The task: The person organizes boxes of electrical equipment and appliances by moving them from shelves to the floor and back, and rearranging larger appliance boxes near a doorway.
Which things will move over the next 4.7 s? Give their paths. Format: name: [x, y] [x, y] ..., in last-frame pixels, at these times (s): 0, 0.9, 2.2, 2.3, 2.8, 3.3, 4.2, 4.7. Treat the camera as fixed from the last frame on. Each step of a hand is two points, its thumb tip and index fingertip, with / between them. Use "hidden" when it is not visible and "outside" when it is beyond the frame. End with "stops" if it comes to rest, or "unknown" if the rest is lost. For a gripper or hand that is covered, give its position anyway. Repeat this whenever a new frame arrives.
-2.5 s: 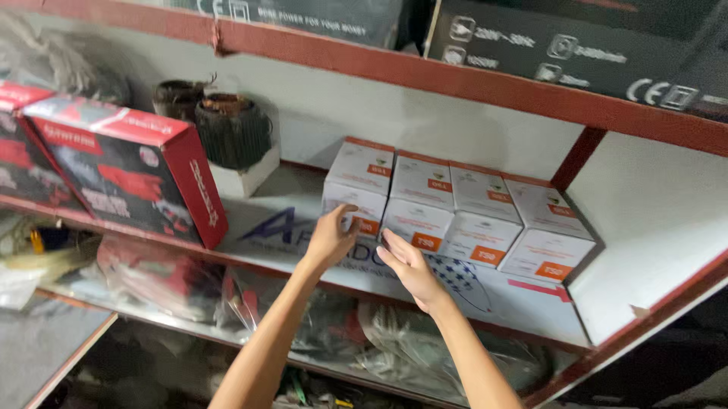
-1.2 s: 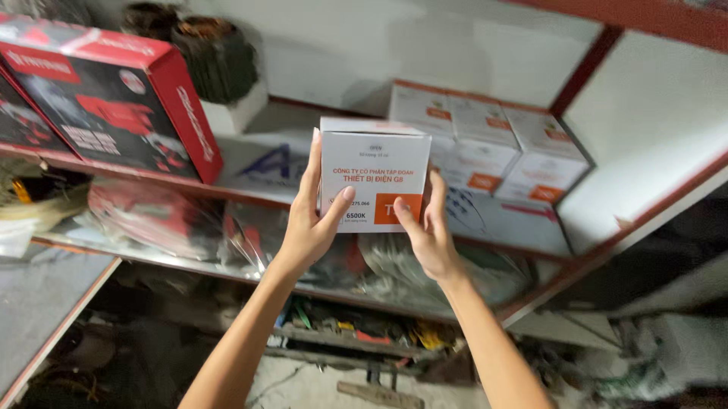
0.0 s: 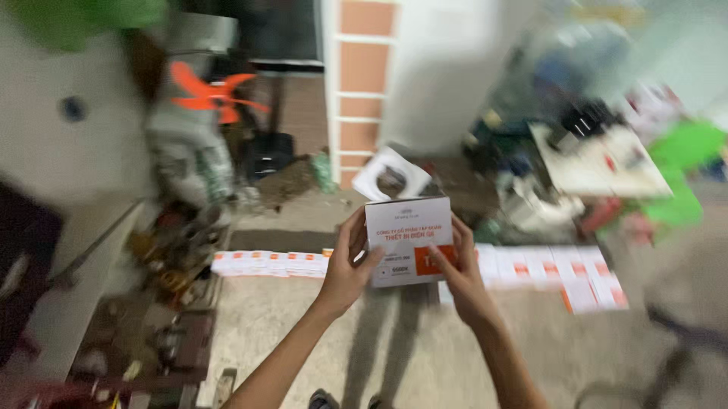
white and orange T50 box: [409, 241] [508, 302] [484, 291] stops
left hand: [384, 249]/[364, 207] [508, 285]/[496, 274] [487, 283]/[481, 274] [488, 280]/[486, 268] [450, 254]/[459, 222] [334, 263]/[314, 218] outside unknown
right hand: [433, 249]/[445, 215] [538, 293]/[541, 289] [500, 293]/[505, 289] [503, 285]/[508, 278] [460, 247]/[464, 223] [339, 255]/[327, 215] outside outside

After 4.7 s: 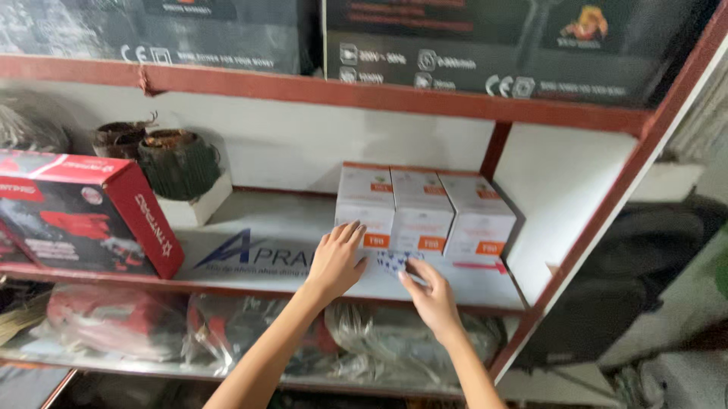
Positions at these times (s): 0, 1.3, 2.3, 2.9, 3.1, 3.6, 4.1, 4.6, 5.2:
white and orange T50 box: [365, 207] [374, 247] hidden hidden hidden hidden hidden hidden hidden
left hand: [365, 262]/[362, 224] [359, 294]/[335, 245] unknown
right hand: [402, 275]/[408, 261] [409, 274]/[427, 245] unknown

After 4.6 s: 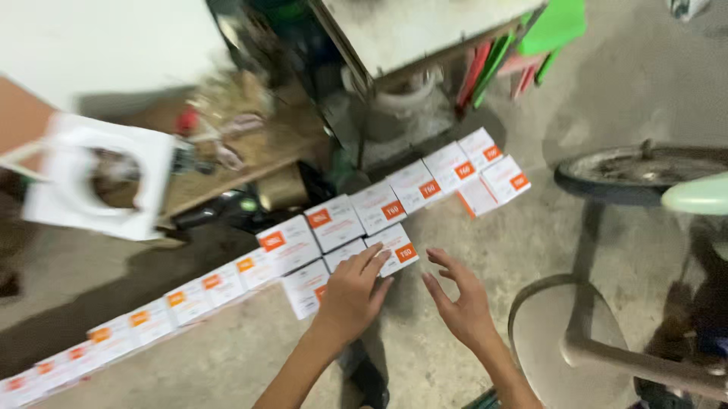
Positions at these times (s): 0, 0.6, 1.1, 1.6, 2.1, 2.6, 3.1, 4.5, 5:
white and orange T50 box: hidden hidden hidden hidden hidden hidden hidden outside [511, 208]

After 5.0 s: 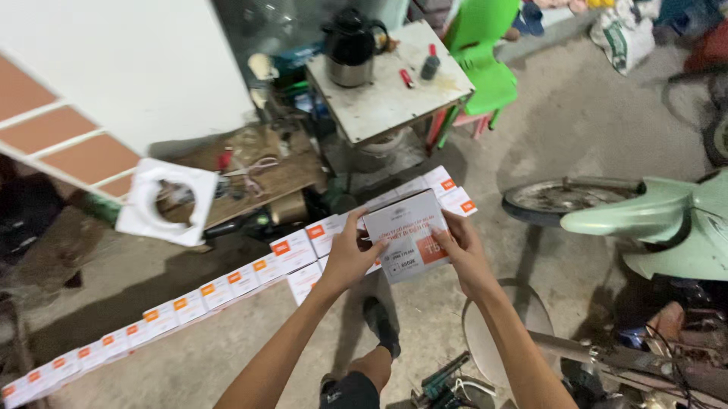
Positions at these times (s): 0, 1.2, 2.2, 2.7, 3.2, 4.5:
left hand: [385, 243]/[368, 211] [399, 239]/[388, 239] [384, 283]/[383, 240] outside unknown
right hand: [438, 231]/[440, 212] [410, 240]/[412, 235] [401, 273]/[396, 231] outside unknown

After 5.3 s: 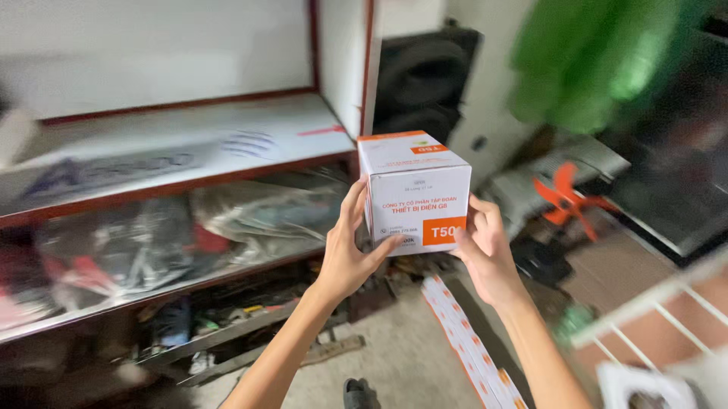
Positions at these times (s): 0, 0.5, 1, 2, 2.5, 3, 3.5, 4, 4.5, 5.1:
white and orange T50 box: [415, 195] outside outside outside outside outside outside hidden hidden hidden
left hand: [400, 241]/[361, 179] outside/[674, 340] outside outside outside outside outside outside outside/[464, 390] outside
right hand: [457, 231]/[462, 197] outside outside outside outside outside outside outside outside/[483, 361] outside

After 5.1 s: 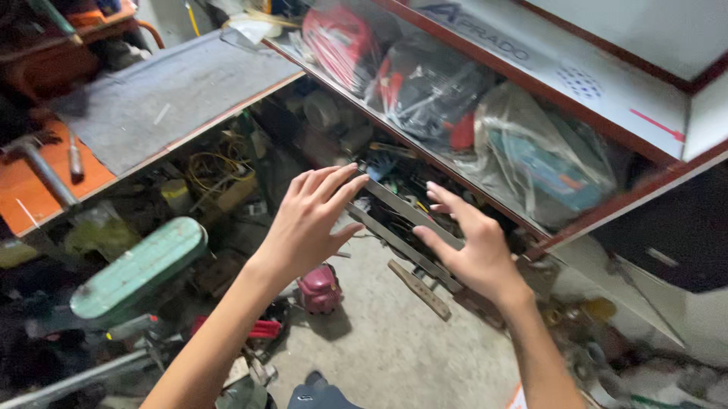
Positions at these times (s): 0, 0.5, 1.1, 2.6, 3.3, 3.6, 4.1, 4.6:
red and black electric drill box: hidden outside outside outside outside outside [77, 75] [57, 100]
left hand: [359, 229]/[363, 175] [348, 128]/[348, 81] [380, 13]/outside outside outside outside [62, 67]/outside [68, 89]/[19, 104]
right hand: [418, 231]/[432, 181] [420, 80]/[427, 54] outside outside outside outside outside/[68, 23] [10, 38]/[20, 47]

